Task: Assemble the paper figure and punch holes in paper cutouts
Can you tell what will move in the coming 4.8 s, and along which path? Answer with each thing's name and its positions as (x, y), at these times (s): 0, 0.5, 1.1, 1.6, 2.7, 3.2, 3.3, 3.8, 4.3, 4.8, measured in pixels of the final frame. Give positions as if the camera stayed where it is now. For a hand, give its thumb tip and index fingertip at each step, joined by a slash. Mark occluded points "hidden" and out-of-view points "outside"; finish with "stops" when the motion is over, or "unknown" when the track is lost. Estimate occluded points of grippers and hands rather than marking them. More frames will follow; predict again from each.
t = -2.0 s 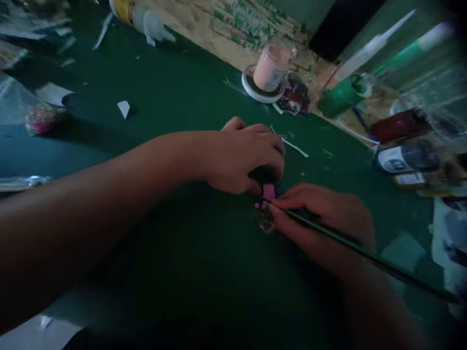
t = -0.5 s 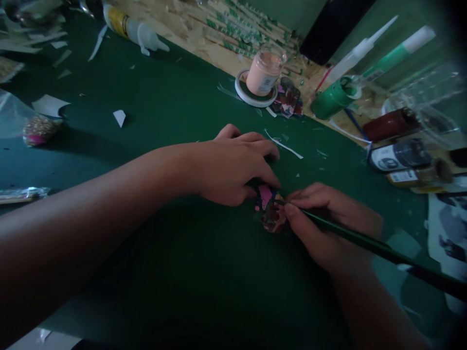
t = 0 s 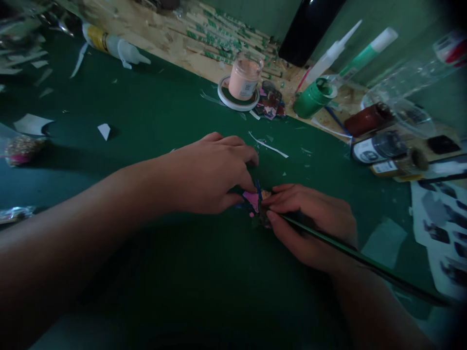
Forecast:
green craft knife: (344, 250) (347, 235) (340, 233) (338, 239) (334, 243) (333, 248) stops
left hand: (244, 200)/(254, 197) (245, 202)/(269, 198) (246, 201)/(271, 195) stops
right hand: (270, 216)/(272, 218) (269, 212)/(274, 216) (266, 211)/(270, 215) (265, 213)/(267, 217) (264, 213)/(263, 213) (263, 216)/(266, 223) (263, 215)/(266, 222) (263, 217)/(267, 223) stops

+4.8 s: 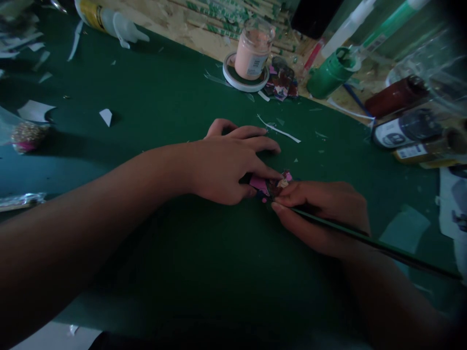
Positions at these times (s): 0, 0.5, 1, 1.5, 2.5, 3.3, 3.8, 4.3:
green craft knife: (355, 236) (355, 235) (357, 237) (359, 211) (357, 202) (359, 203) (365, 217) (364, 234)

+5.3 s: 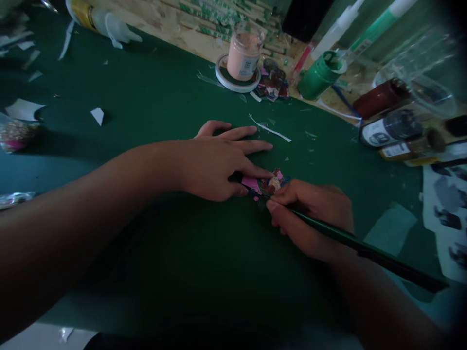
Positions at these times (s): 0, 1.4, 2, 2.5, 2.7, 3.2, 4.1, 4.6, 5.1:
green craft knife: (347, 239) (376, 223) (353, 220) (360, 206) (382, 202) (359, 194) (353, 192) (355, 196) (358, 199)
right hand: (271, 201)/(278, 217) (312, 180)/(317, 190) (288, 182)/(291, 181) (304, 166)/(308, 170) (302, 172)/(307, 177) (286, 189)/(285, 187) (284, 190)/(282, 189) (283, 189)/(283, 189) (283, 189)/(284, 192)

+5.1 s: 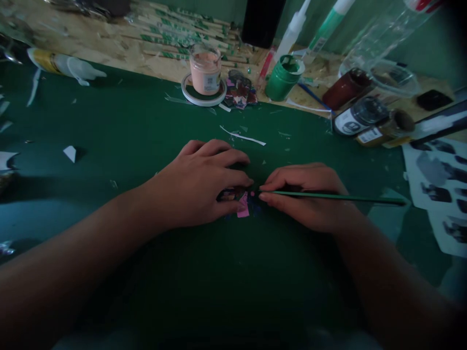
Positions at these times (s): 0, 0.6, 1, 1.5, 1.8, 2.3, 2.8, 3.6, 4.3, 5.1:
green craft knife: (328, 196) (330, 197) (330, 197) (338, 199) (330, 201) (323, 201) (321, 202) (321, 204) (286, 215) (275, 206)
colorful paper figure cutout: (241, 197) (241, 197) (242, 197) (246, 196) (246, 195) (245, 195) (245, 195) (245, 197) (241, 195) (249, 187)
left hand: (243, 202)/(249, 187) (243, 202)/(249, 187) (243, 202)/(250, 187) (242, 201)/(239, 183) (237, 201)/(235, 184) (238, 201)/(236, 184) (240, 201)/(239, 185) (239, 202)/(240, 187) (236, 197)/(240, 170) (246, 198)/(241, 169)
right hand: (260, 196)/(262, 199) (261, 197)/(264, 201) (263, 196)/(267, 199) (264, 187)/(264, 188) (260, 185)/(262, 191) (257, 186)/(257, 190) (255, 183)/(260, 195) (255, 186)/(261, 199) (257, 192)/(265, 183) (259, 194)/(276, 185)

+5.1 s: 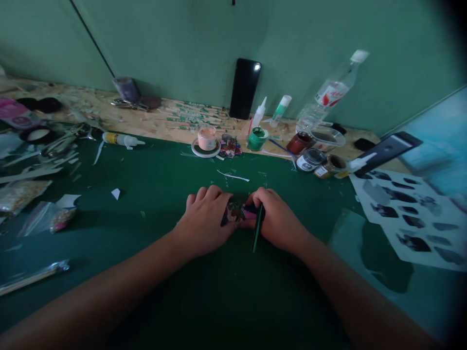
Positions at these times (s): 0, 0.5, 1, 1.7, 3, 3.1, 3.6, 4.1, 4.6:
green craft knife: (258, 225) (269, 223) (284, 221) (285, 225) (280, 216) (280, 214) (278, 216) (278, 223) (290, 214)
colorful paper figure cutout: (239, 211) (240, 210) (239, 200) (240, 201) (244, 204) (243, 203) (242, 204) (245, 207) (242, 204)
left hand: (238, 219)/(233, 199) (243, 198)/(236, 207) (239, 193)/(243, 192) (237, 196)/(238, 182) (240, 213)/(245, 217) (240, 213)/(245, 216) (239, 212)/(245, 216) (239, 210)/(249, 208) (252, 209)/(247, 200)

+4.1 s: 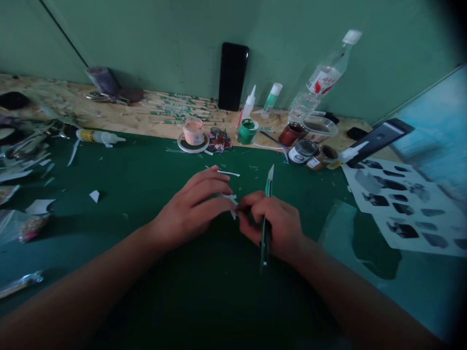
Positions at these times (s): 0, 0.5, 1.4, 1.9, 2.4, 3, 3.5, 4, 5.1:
green craft knife: (266, 220) (279, 210) (273, 209) (273, 208) (272, 214) (270, 216) (271, 213) (268, 211) (273, 203)
colorful paper figure cutout: (231, 204) (228, 202) (225, 199) (225, 199) (225, 200) (225, 200) (225, 207) (225, 204) (207, 182)
left hand: (226, 208)/(235, 206) (238, 207)/(233, 197) (233, 206)/(227, 199) (236, 212)/(228, 198) (235, 217)/(228, 198) (235, 215)/(229, 198) (231, 202)/(230, 204) (231, 198)/(230, 199) (211, 175)/(208, 176)
right hand: (242, 217)/(257, 225) (243, 206)/(261, 202) (238, 212)/(260, 202) (240, 213)/(260, 200) (241, 212)/(260, 202) (241, 208)/(258, 202) (240, 211)/(257, 202) (237, 206)/(257, 203) (245, 192)/(265, 194)

